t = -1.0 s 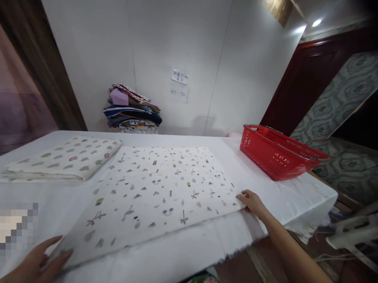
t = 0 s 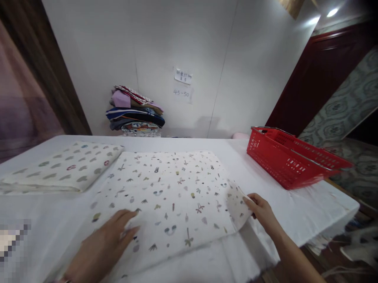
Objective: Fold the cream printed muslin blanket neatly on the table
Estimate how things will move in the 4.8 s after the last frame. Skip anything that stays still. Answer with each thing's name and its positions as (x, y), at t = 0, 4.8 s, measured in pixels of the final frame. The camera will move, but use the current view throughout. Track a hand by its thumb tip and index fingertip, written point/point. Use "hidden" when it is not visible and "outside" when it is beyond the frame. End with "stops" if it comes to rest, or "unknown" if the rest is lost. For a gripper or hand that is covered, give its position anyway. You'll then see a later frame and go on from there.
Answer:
cream printed muslin blanket: (168, 197) (176, 135)
right hand: (244, 197)/(245, 202) (239, 117)/(240, 117)

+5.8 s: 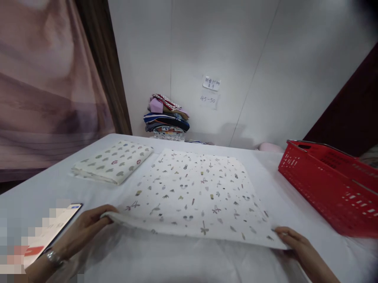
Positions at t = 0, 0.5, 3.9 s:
cream printed muslin blanket: (195, 193) (193, 197) (188, 201)
right hand: (280, 232)/(277, 231) (275, 227)/(271, 225) (253, 197)/(255, 192)

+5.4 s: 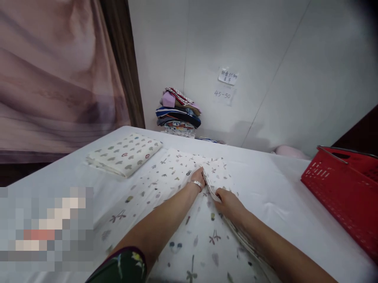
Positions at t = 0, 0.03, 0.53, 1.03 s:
right hand: (218, 203)/(217, 202) (217, 205)/(216, 203) (210, 169)/(205, 164) (210, 171)/(211, 172)

